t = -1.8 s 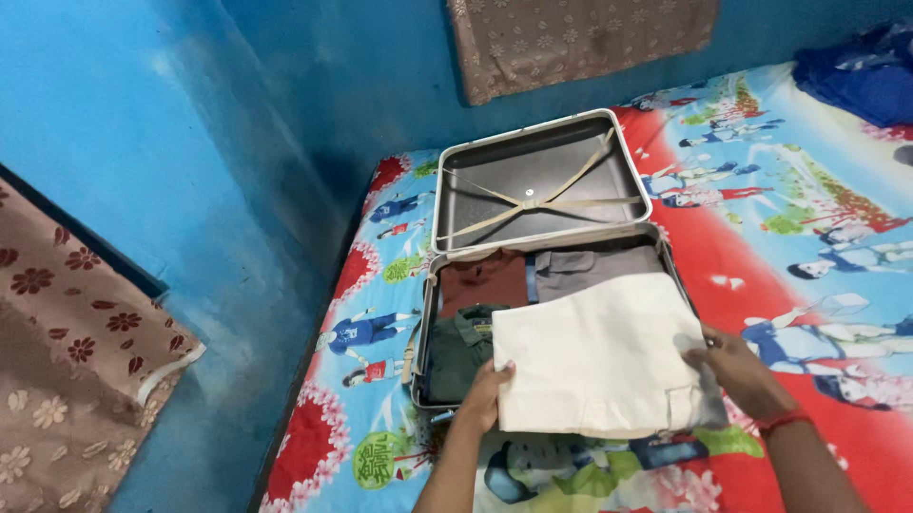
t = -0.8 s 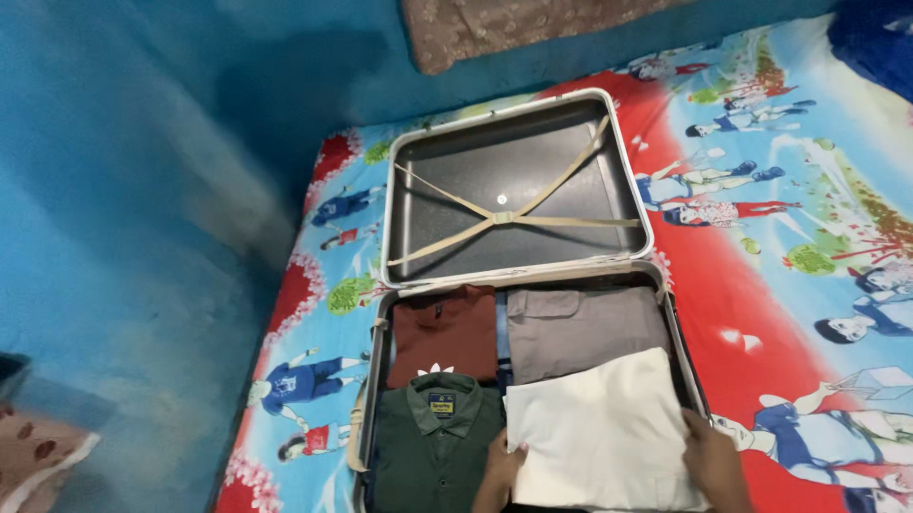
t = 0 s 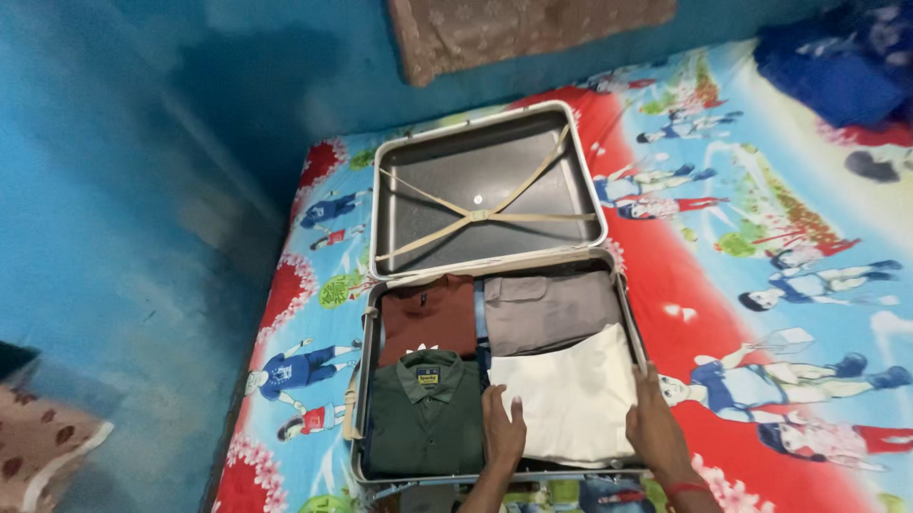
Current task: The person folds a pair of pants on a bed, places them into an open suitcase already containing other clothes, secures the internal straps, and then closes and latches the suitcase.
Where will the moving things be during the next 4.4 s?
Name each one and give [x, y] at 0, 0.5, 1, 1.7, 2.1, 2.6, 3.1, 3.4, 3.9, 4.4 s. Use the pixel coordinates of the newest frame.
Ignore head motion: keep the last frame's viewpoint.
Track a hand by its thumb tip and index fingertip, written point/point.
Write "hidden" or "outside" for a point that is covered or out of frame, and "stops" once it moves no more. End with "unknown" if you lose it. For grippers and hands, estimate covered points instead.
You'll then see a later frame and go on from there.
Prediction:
folded cream pants: [566, 399] [578, 408] [565, 435] [553, 454] [565, 426] [555, 414] [563, 399] stops
beige suitcase strap with buckle: hidden hidden hidden hidden hidden [636, 391] [702, 409] [659, 410] [692, 404] [752, 317]
left hand: [516, 400]/[504, 387] [560, 409]/[547, 392] [564, 462]/[553, 433] outside/[564, 469] [651, 464]/[625, 419] [636, 423]/[617, 395] [655, 454]/[648, 437] [628, 393]/[635, 389] [666, 413]/[682, 401] [657, 406]/[659, 398]
right hand: [636, 412]/[638, 368] [673, 414]/[688, 368] [689, 452]/[700, 406] [726, 506]/[733, 472] [745, 434]/[735, 414] [666, 419]/[658, 407] [710, 400]/[700, 397] [661, 430]/[651, 407] [697, 405]/[676, 397] [740, 319]/[732, 305]

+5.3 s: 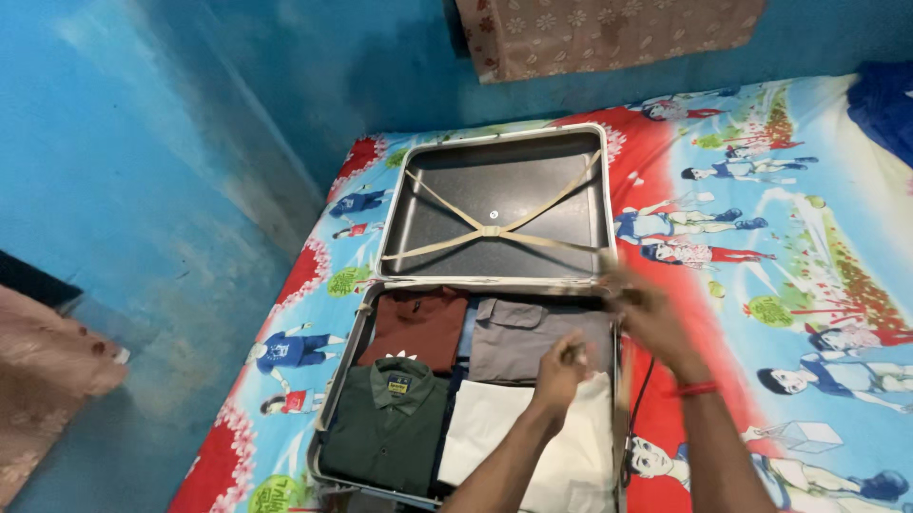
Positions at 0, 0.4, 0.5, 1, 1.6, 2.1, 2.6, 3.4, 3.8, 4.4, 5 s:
beige suitcase strap with buckle: [611, 278] [554, 381] [544, 390] [502, 401] [466, 388] [468, 364] [465, 365] [475, 365] stops
beige suitcase strap with buckle: [327, 388] [327, 388] [327, 388] [327, 388] [327, 388] [327, 388] [327, 388] [327, 388] [345, 377] [351, 381] [336, 331]
left hand: [581, 357]/[583, 340] [544, 383]/[556, 382] [532, 384]/[541, 378] [496, 394]/[507, 384] [468, 379]/[470, 380] [467, 364]/[471, 362] [464, 368]/[465, 369] [408, 360]/[411, 356] [342, 373]/[347, 369] [326, 374]/[331, 371] [329, 332]/[339, 329]
right hand: [618, 305]/[609, 279] [557, 376]/[567, 366] [560, 379]/[563, 375] [511, 409]/[512, 392] [498, 392]/[499, 379] [483, 363]/[482, 347] [479, 363]/[478, 357] [419, 378]/[417, 368] [375, 367]/[372, 360] [366, 377]/[369, 372] [327, 329]/[331, 320]

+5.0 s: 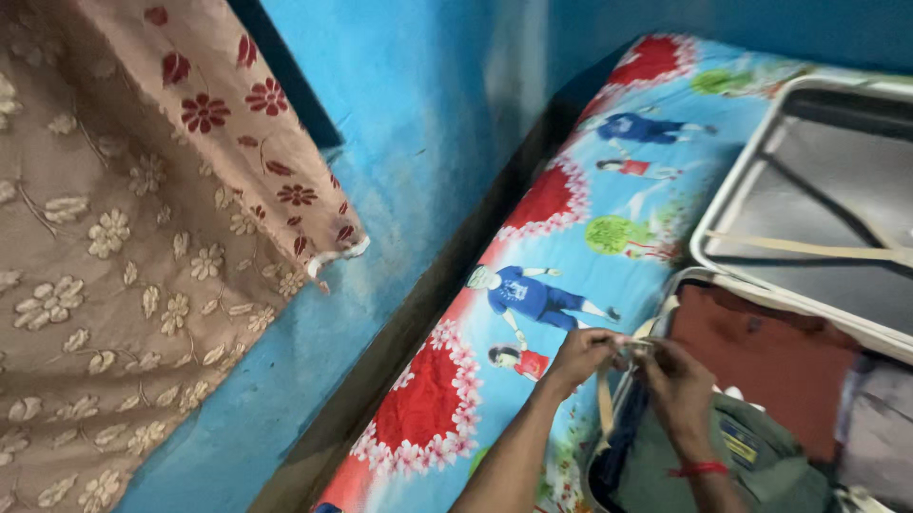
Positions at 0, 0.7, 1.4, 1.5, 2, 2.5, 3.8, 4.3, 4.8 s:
beige suitcase strap with buckle: [856, 496] [856, 496] [856, 496] [856, 496] [856, 496] [856, 496] outside [828, 508] outside
beige suitcase strap with buckle: [631, 346] [789, 461] [691, 444] [709, 444] [765, 458] outside [816, 496] [796, 486] [805, 492]
left hand: [619, 343]/[629, 342] [729, 448]/[745, 451] [690, 423]/[683, 396] [680, 418]/[680, 393] [753, 482]/[770, 456] outside/[844, 478] [837, 502]/[819, 492] [804, 485]/[792, 479] [815, 492]/[803, 482]
right hand: [641, 352]/[644, 338] [839, 494]/[827, 478] [725, 463]/[719, 449] [741, 463]/[732, 447] [808, 489]/[795, 480] outside outside/[879, 512] [821, 507]/[817, 497] [825, 506]/[820, 498]

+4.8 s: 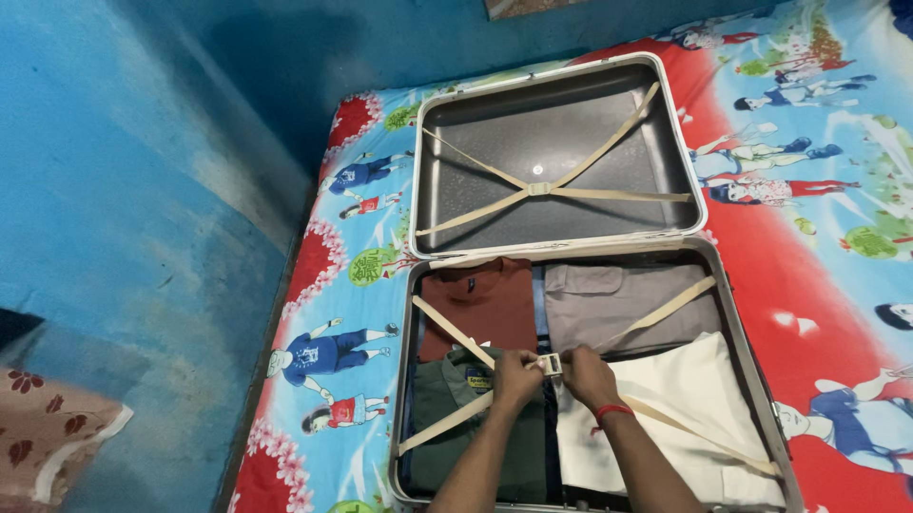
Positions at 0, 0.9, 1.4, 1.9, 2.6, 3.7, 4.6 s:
beige suitcase strap with buckle: [571, 365] [568, 355] [570, 366] [571, 365] [561, 372] [747, 213] [747, 213]
beige suitcase strap with buckle: [549, 365] [547, 356] [557, 366] [557, 365] [545, 375] [469, 334] [469, 334]
left hand: [543, 361]/[539, 359] [539, 355]/[535, 351] [552, 364]/[550, 360] [547, 363]/[544, 358] [534, 393]/[533, 372] [624, 465]/[602, 409] [729, 504]/[685, 426]
right hand: [560, 366]/[561, 362] [581, 355]/[578, 354] [581, 367]/[574, 369] [580, 366]/[575, 366] [568, 382]/[573, 369] [637, 448]/[634, 413] [811, 478]/[795, 427]

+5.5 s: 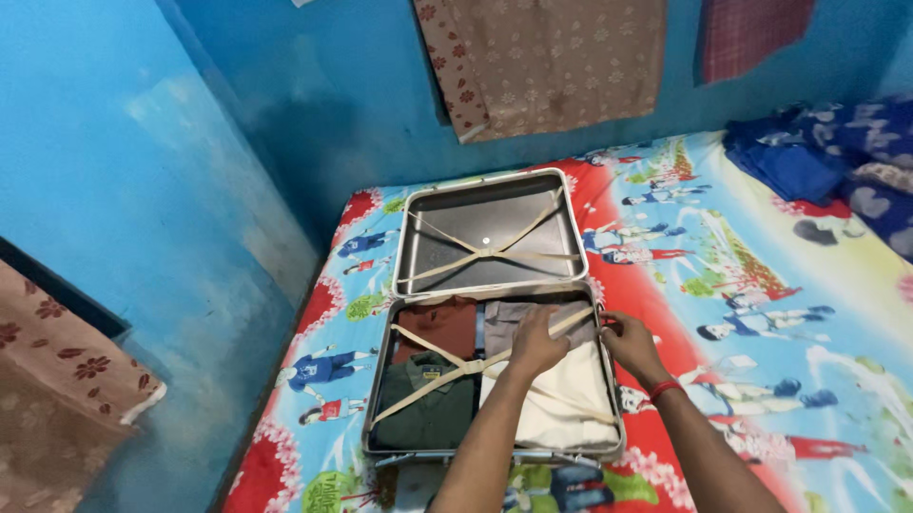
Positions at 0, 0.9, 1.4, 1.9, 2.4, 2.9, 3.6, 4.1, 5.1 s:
gray hard-shell suitcase lid: [488, 235] [488, 235] [492, 235] [493, 238] [482, 204] [492, 197] [477, 215] [488, 220] [488, 248]
left hand: [564, 340]/[555, 309] [569, 312]/[555, 278] [586, 318]/[574, 285] [587, 309]/[574, 288] [575, 214]/[557, 197] [600, 205]/[581, 193] [600, 233]/[586, 222] [605, 252]/[591, 235] [532, 233]/[515, 208]
right hand: [606, 332]/[603, 317] [585, 280]/[588, 271] [579, 254]/[593, 256] [586, 264]/[589, 262] [583, 248]/[585, 236] [585, 252]/[590, 239] [593, 215]/[619, 175] [613, 192]/[610, 179] [617, 242]/[631, 230]

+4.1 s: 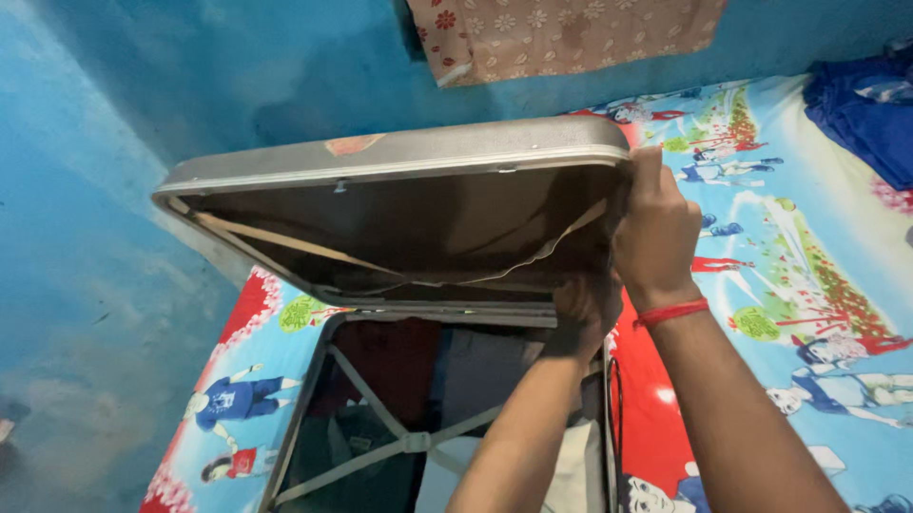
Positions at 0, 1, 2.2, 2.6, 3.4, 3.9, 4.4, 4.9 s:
gray hard-shell suitcase lid: [414, 221] [400, 278] [390, 385] [404, 432] [408, 483] [419, 490] [403, 496] [401, 507]
left hand: [617, 273]/[598, 242] [468, 270]/[439, 216] [402, 480]/[433, 417] outside/[367, 478] outside outside outside outside
right hand: [641, 186]/[638, 159] [640, 289]/[672, 270] [468, 480]/[476, 396] outside/[485, 475] outside outside outside outside

